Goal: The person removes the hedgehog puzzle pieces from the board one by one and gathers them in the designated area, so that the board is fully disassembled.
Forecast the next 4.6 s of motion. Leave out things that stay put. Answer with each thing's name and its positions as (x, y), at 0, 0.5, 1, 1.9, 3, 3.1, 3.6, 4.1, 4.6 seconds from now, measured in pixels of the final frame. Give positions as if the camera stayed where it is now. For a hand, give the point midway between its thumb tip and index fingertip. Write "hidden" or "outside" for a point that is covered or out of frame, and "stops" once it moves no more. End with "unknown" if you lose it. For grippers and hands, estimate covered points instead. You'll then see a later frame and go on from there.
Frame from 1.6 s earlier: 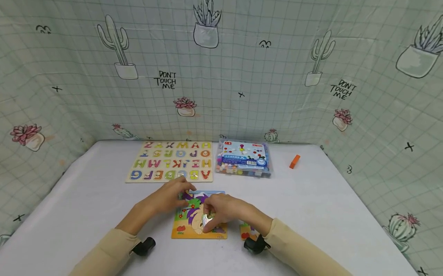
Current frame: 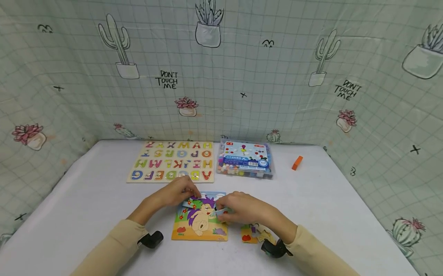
puzzle piece with purple spikes and red flowers: (190, 202) (190, 201) (188, 198) (185, 199) (185, 189) (186, 191) (187, 195) (186, 202) (184, 206)
light blue puzzle piece with hedgehog paw and red flower: (220, 212) (219, 218) stops
left hand: (199, 194) (198, 191) (193, 189) (194, 197) (190, 185) (190, 187) (189, 191) (190, 199) (194, 202)
right hand: (220, 215) (213, 213) (210, 213) stops

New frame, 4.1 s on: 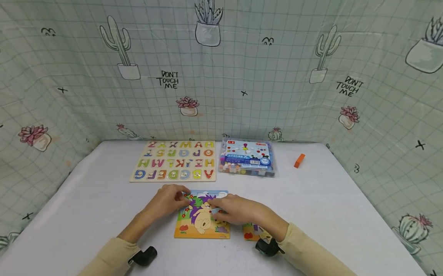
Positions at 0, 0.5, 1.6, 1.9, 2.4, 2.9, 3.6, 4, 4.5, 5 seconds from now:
puzzle piece with purple spikes and red flowers: (188, 200) (185, 205) (162, 222) stops
light blue puzzle piece with hedgehog paw and red flower: (220, 219) (221, 218) (227, 217) (228, 218) (228, 218) (224, 209) (210, 196) (203, 202) (204, 210) (203, 213)
left hand: (193, 197) (196, 201) (176, 210) (208, 209) (211, 208) (212, 207) (209, 192) (204, 192) (206, 196) (191, 208)
right hand: (211, 209) (212, 208) (221, 207) (222, 207) (222, 208) (224, 200) (218, 195) (209, 201) (209, 212) (208, 215)

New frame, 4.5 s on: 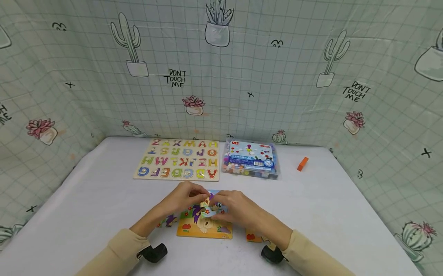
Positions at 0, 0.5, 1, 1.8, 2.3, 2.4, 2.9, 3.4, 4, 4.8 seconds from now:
tan puzzle piece with hedgehog face: hidden hidden hidden (260, 218) (261, 218) (261, 217) (272, 205) (271, 214) (273, 210) (238, 208)
left hand: (210, 195) (196, 207) (189, 212) stops
right hand: (213, 212) (212, 215) (211, 213) (223, 200) (261, 216) (260, 217) (271, 206) (273, 214) (275, 208) (242, 204)

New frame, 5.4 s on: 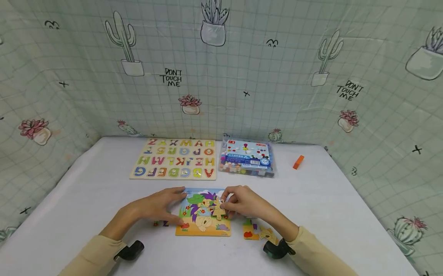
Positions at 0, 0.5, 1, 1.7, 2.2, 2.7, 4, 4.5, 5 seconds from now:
light blue puzzle piece with hedgehog paw and red flower: (206, 209) (206, 209) (206, 209) (205, 210) (204, 205) (208, 229) (211, 246) stops
tan puzzle piece with hedgehog face: (218, 209) (196, 202) (193, 204) (192, 204) (192, 204) (192, 209) (203, 212) stops
left hand: (189, 207) (199, 195) (194, 196) (193, 195) (194, 195) (195, 198) (201, 209) stops
right hand: (223, 204) (208, 200) (210, 201) (206, 205) (207, 201) (216, 218) (210, 218) (205, 218) (206, 216)

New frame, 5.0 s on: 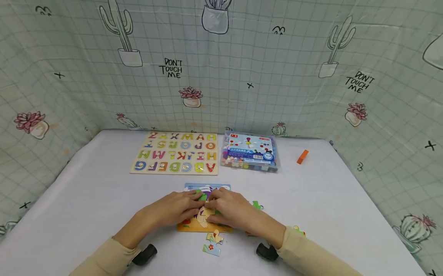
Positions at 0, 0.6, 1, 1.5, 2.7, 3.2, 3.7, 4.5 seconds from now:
light blue puzzle piece with hedgehog paw and red flower: (213, 243) (213, 243) (213, 243) (212, 243) (211, 220) (221, 207) (219, 212) (223, 207)
right hand: (208, 212) (215, 213) (222, 230) (217, 238) (218, 213) (223, 196) (219, 204) (219, 195)

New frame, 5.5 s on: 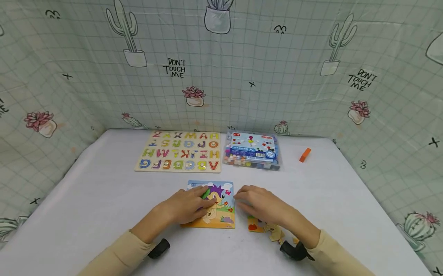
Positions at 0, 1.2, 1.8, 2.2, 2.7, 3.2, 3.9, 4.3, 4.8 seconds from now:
corner puzzle piece with blue sky and green leaves: hidden (241, 192) (207, 194) (197, 194) (199, 189) stops
left hand: (213, 204) (207, 188) (208, 186) (200, 187) (201, 181) (201, 190) (198, 197) (200, 196) (181, 195)
right hand: (237, 201) (244, 189) (213, 194) (210, 195) (220, 201) (226, 201) (250, 201) (263, 215) (255, 217)

